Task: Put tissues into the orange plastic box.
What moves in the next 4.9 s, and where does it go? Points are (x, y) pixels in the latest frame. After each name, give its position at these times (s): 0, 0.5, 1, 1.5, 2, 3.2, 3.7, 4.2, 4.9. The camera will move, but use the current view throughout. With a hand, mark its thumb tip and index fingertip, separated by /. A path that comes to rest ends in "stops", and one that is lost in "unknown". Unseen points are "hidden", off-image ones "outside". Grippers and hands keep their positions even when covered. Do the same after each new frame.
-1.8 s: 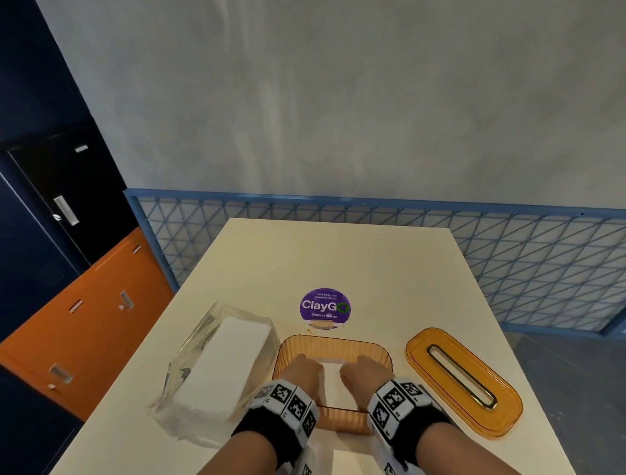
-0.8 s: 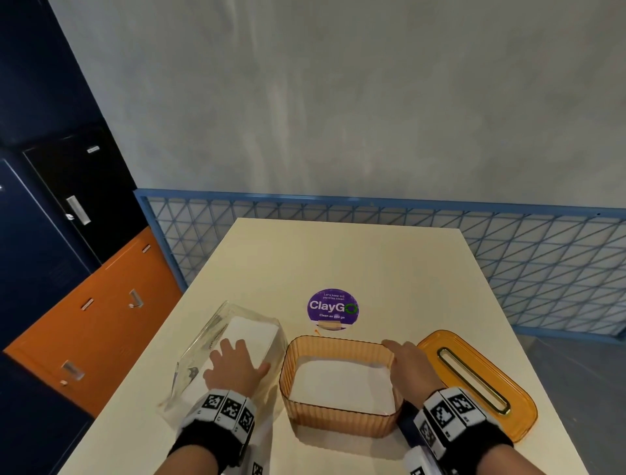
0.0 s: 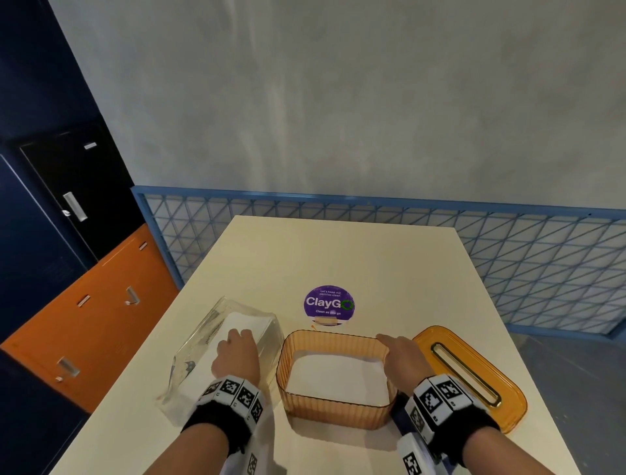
white tissue bundle: (233, 343) (263, 298) (337, 292) (332, 308) (337, 373) (337, 379) stops
white tissue bundle: hidden hidden (222, 357) (222, 357) (222, 357) (222, 357) (235, 344) (233, 340) (322, 317)
left hand: (243, 354)/(244, 334) (249, 311)/(254, 306) (337, 332)/(320, 293) (295, 313)/(279, 295) (293, 357)/(295, 313) (259, 350)/(239, 339) (247, 345)/(239, 352) (232, 351)/(234, 339) (315, 359)/(319, 320)
right hand: (388, 352)/(377, 327) (359, 302)/(358, 311) (348, 281)/(344, 273) (372, 298)/(364, 294) (376, 358)/(375, 353) (389, 350)/(377, 329) (392, 351)/(380, 332) (392, 352)/(380, 331) (332, 302)/(328, 300)

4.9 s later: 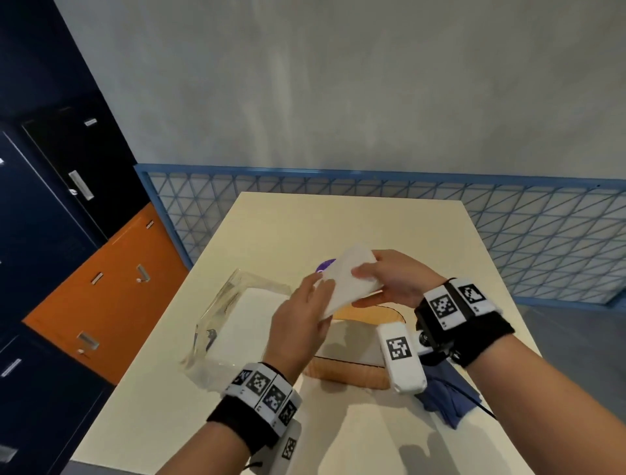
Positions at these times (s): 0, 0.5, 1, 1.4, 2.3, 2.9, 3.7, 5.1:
white tissue bundle: (348, 278) (353, 265) (356, 328) (356, 337) (351, 341) (351, 341) (351, 341) hidden
white tissue bundle: (245, 326) (245, 326) (245, 326) (245, 326) (245, 326) (254, 309) (302, 260) (352, 335)
left hand: (332, 324)/(335, 288) (306, 271)/(324, 276) (311, 325)/(303, 293) (316, 326)/(320, 290) (273, 308)/(268, 296) (268, 319)/(263, 320) (275, 282)/(283, 272) (314, 323)/(311, 292)
right hand: (349, 270)/(343, 269) (374, 253)/(368, 240) (399, 328)/(400, 325) (389, 330)/(386, 312) (398, 314)/(398, 298) (404, 318)/(396, 300) (368, 263)/(356, 278) (384, 328)/(384, 307)

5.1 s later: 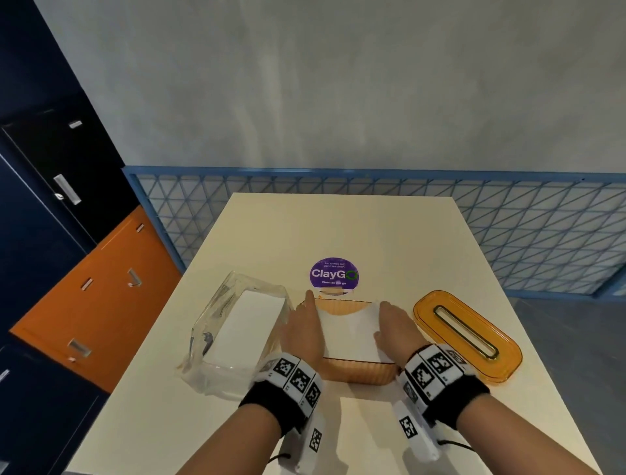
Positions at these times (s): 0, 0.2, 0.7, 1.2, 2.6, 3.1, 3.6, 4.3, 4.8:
white tissue bundle: (245, 329) (245, 329) (245, 329) (245, 329) (254, 311) (252, 301) (256, 272) (349, 280) (344, 323)
left hand: (311, 323)/(308, 292) (326, 358)/(324, 335) (322, 316)/(322, 309) (269, 330)/(250, 319) (265, 324)/(256, 315) (252, 316)/(246, 311) (244, 292)/(242, 294) (300, 289)/(285, 260) (309, 316)/(318, 295)
right hand: (381, 326)/(380, 304) (376, 333)/(365, 308) (372, 335)/(364, 323) (401, 321)/(393, 308) (402, 321)/(393, 306) (400, 319)/(392, 303) (382, 284)/(381, 276) (367, 266)/(359, 266) (375, 325)/(374, 311)

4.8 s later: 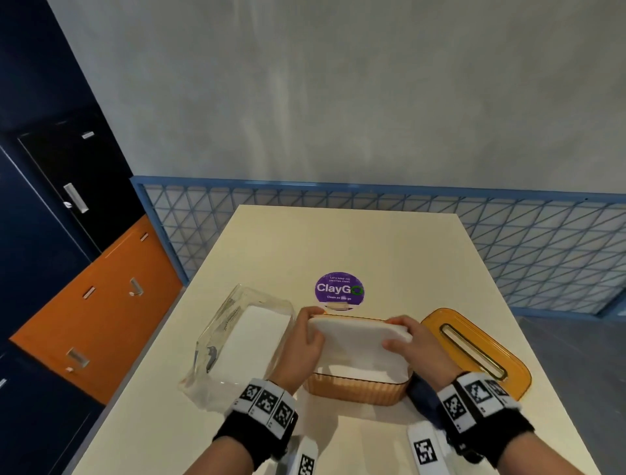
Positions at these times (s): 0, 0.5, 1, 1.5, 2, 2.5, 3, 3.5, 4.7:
white tissue bundle: (357, 343) (359, 347) (355, 354) (360, 357) (360, 357) (360, 357) (360, 357) (360, 357) hidden
white tissue bundle: (249, 344) (249, 344) (249, 344) (249, 344) (249, 344) (267, 330) (280, 292) (371, 300) (360, 349)
left hand: (316, 332)/(325, 311) (311, 332)/(307, 290) (324, 349)/(331, 339) (288, 309)/(294, 303) (274, 345)/(251, 338) (267, 343)/(256, 338) (246, 309)/(251, 302) (354, 332)/(339, 285) (315, 334)/(307, 285)
right hand: (383, 343)/(382, 329) (385, 342)/(391, 318) (368, 360)/(355, 325) (383, 323)/(376, 307) (408, 333)/(392, 317) (407, 333)/(392, 316) (400, 311)/(393, 301) (371, 282)/(366, 277) (393, 348)/(393, 331)

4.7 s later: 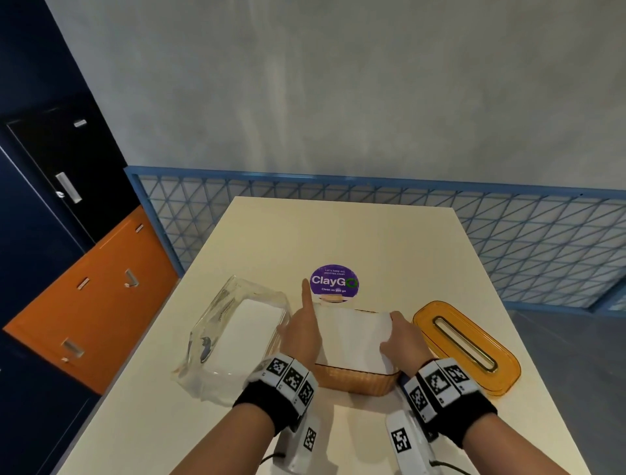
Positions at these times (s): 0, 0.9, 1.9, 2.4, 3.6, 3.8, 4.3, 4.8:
white tissue bundle: (246, 336) (246, 336) (253, 315) (340, 266) (361, 323) (358, 333) (358, 344) (352, 345)
left hand: (308, 325)/(301, 277) (284, 301)/(289, 293) (253, 332)/(254, 324) (300, 294)/(313, 275) (312, 310)/(312, 316) (308, 320)/(306, 309) (326, 337)/(340, 308) (304, 347)/(337, 329)
right hand: (386, 340)/(386, 323) (385, 321)/(373, 305) (402, 327)/(392, 309) (360, 243)/(338, 274) (379, 311)/(386, 302) (380, 319)/(384, 299) (363, 340)/(346, 315) (373, 361)/(354, 330)

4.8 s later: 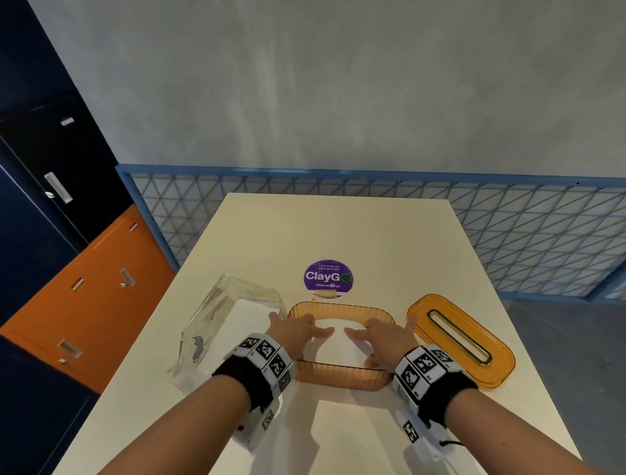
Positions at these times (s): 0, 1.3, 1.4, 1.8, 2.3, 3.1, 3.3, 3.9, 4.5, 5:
white tissue bundle: (238, 327) (246, 316) (245, 314) (271, 259) (360, 277) (343, 320) (341, 320) (342, 336) stops
left hand: (297, 344)/(330, 325) (254, 337)/(252, 322) (249, 332)/(250, 323) (254, 281)/(259, 268) (344, 314)/(332, 278) (306, 316)/(301, 284) (306, 310)/(298, 283) (301, 321)/(301, 273) (299, 338)/(328, 323) (261, 314)/(265, 299)
right hand: (367, 356)/(347, 325) (394, 318)/(381, 304) (394, 319)/(381, 304) (369, 280)/(364, 288) (360, 264)/(352, 257) (365, 316)/(368, 307) (364, 318)/(370, 305) (375, 339)/(387, 292) (370, 366)/(343, 330) (387, 314)/(378, 291)

